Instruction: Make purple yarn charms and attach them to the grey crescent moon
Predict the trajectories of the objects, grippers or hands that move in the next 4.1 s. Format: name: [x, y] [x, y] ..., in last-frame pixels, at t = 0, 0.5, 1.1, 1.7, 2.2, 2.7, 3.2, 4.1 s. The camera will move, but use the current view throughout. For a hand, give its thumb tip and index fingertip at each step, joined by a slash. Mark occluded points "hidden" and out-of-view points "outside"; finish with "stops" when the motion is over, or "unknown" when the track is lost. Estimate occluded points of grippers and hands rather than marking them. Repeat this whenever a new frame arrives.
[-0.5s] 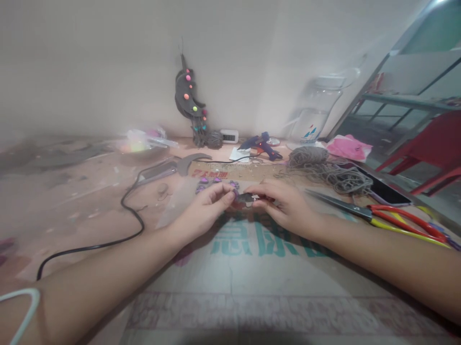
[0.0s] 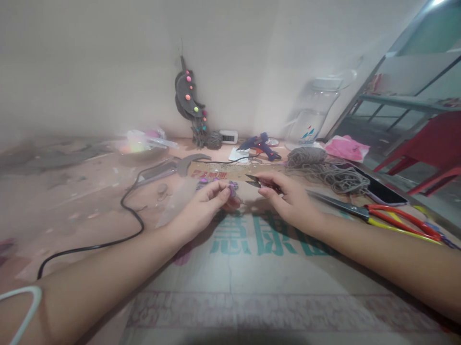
pink-handled thread snips: [264, 184] [257, 191] [255, 193] [259, 186] [256, 193] [255, 194] [255, 198] [264, 171]
right hand: [259, 188]/[253, 180] [255, 195]/[247, 188] [254, 196]/[245, 189] [257, 190]/[250, 182] [256, 196]/[247, 189] [256, 196]/[246, 190] [254, 199]/[244, 196] [263, 175]/[254, 168]

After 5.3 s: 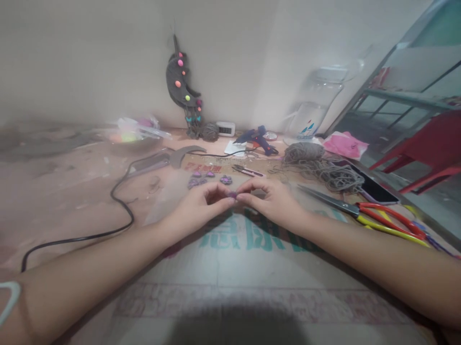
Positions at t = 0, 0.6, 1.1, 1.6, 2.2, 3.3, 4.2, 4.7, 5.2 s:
pink-handled thread snips: [248, 171] [248, 171] [248, 171] [248, 171] [248, 171] [248, 171] [248, 167] [271, 149] [248, 195]
purple and grey yarn charm with tail: [233, 195] [231, 195] [233, 199] [229, 192] [231, 185] [233, 205] [227, 214] [226, 206] hidden
left hand: [236, 199]/[230, 201] [236, 198]/[227, 206] [235, 202]/[231, 207] [229, 188]/[224, 191] [230, 195]/[233, 179] [237, 201]/[235, 212] [236, 198]/[231, 207] [232, 190]/[226, 199] [227, 187]/[223, 196]
right hand: [238, 195]/[235, 197] [236, 199]/[237, 199] [238, 197]/[238, 200] [238, 194]/[239, 199] [248, 185]/[245, 191] [238, 200]/[234, 203] [258, 173]/[246, 169] [272, 159]/[268, 151] [248, 196]/[240, 212]

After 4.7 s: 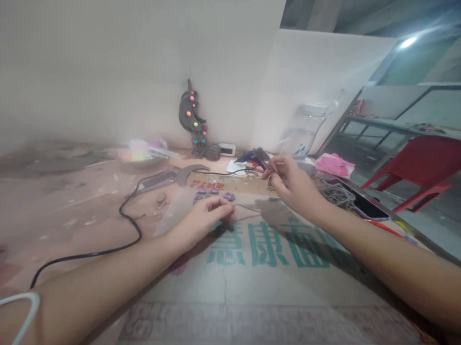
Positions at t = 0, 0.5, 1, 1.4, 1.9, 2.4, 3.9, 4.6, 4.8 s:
pink-handled thread snips: [269, 170] [251, 211] [247, 208] [247, 211] [247, 212] [247, 211] [261, 193] stops
left hand: [237, 206]/[231, 216] [232, 203]/[228, 212] [233, 204]/[229, 213] [237, 207]/[230, 216] [237, 207]/[231, 218] [238, 208]/[232, 217] [222, 196]/[218, 204] [225, 193]/[222, 199] [224, 192]/[221, 198]
right hand: [271, 178]/[267, 172] [252, 212]/[244, 228] [249, 207]/[241, 221] [248, 208]/[244, 224] [246, 211]/[242, 224] [245, 211]/[242, 224] [270, 180]/[265, 174] [253, 173]/[254, 173] [237, 187]/[234, 185]

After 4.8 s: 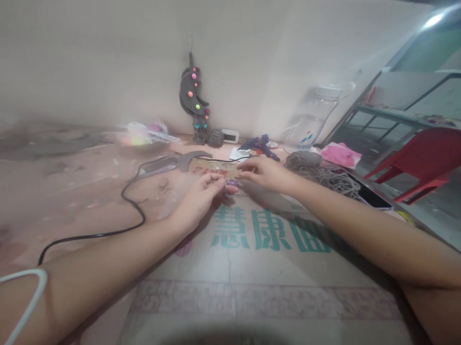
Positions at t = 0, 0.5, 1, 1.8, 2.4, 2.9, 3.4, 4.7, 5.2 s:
purple and grey yarn charm: [232, 182] [234, 183] [248, 185] [246, 194] [245, 197] [244, 194] [241, 194] [237, 191] [241, 192]
left hand: [229, 178]/[226, 184] [230, 180]/[226, 187] [235, 192]/[236, 176] [241, 192]/[244, 195] [242, 195]/[240, 199] [240, 193]/[239, 200] [237, 188]/[236, 201] [236, 195]/[235, 193] [241, 196]/[236, 196]
right hand: [241, 174]/[238, 172] [240, 181]/[231, 179] [248, 188]/[251, 186] [245, 194]/[247, 195] [245, 193]/[244, 196] [244, 193]/[248, 198] [242, 196]/[247, 200] [258, 154]/[262, 148] [265, 151]/[266, 146]

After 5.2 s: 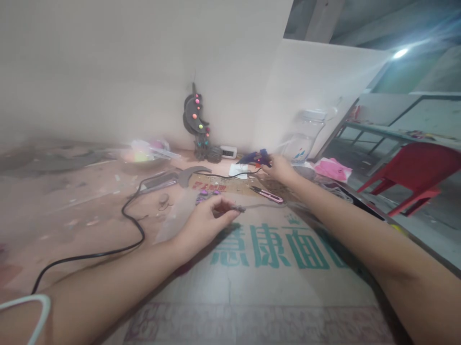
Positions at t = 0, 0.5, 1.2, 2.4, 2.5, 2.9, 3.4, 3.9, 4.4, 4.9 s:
blue hot glue gun: [259, 158] [288, 172] [284, 214] stops
left hand: [239, 212]/[234, 212] [234, 210]/[232, 209] stops
right hand: [261, 166]/[261, 161] [275, 184]/[276, 197] [272, 226]/[270, 224] [271, 223]/[268, 220] [271, 222]/[268, 220] [271, 222]/[267, 221] [272, 222]/[267, 219] [271, 221]/[271, 224] [273, 221]/[280, 226] [272, 221]/[276, 227]

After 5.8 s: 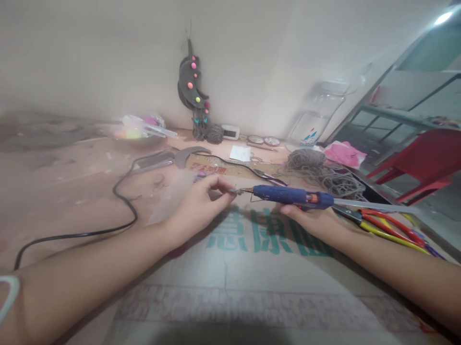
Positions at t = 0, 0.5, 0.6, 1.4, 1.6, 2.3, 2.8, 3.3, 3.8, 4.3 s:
blue hot glue gun: [292, 197] [294, 198] [298, 191] [262, 134] [259, 142] stops
purple and grey yarn charm: [236, 191] [234, 188] [234, 188] [240, 192] [239, 191] [236, 182] [249, 175] [251, 180] [250, 183] [247, 183]
left hand: [233, 193]/[231, 194] [231, 191]/[229, 190] [231, 191]/[229, 190] [237, 193]/[233, 195] [237, 193]/[234, 193] [235, 185]/[231, 189] [224, 184]/[231, 173] [233, 190]/[226, 191] [233, 191]/[234, 195] [230, 186]/[232, 193]
right hand: [276, 205]/[277, 208] [279, 209]/[284, 217] [291, 198]/[281, 212] [257, 143]/[258, 142] [256, 148]/[258, 147] [247, 192]/[242, 181] [248, 172]/[251, 175] [250, 175]/[249, 172] [250, 179]/[249, 179] [247, 182]/[246, 182]

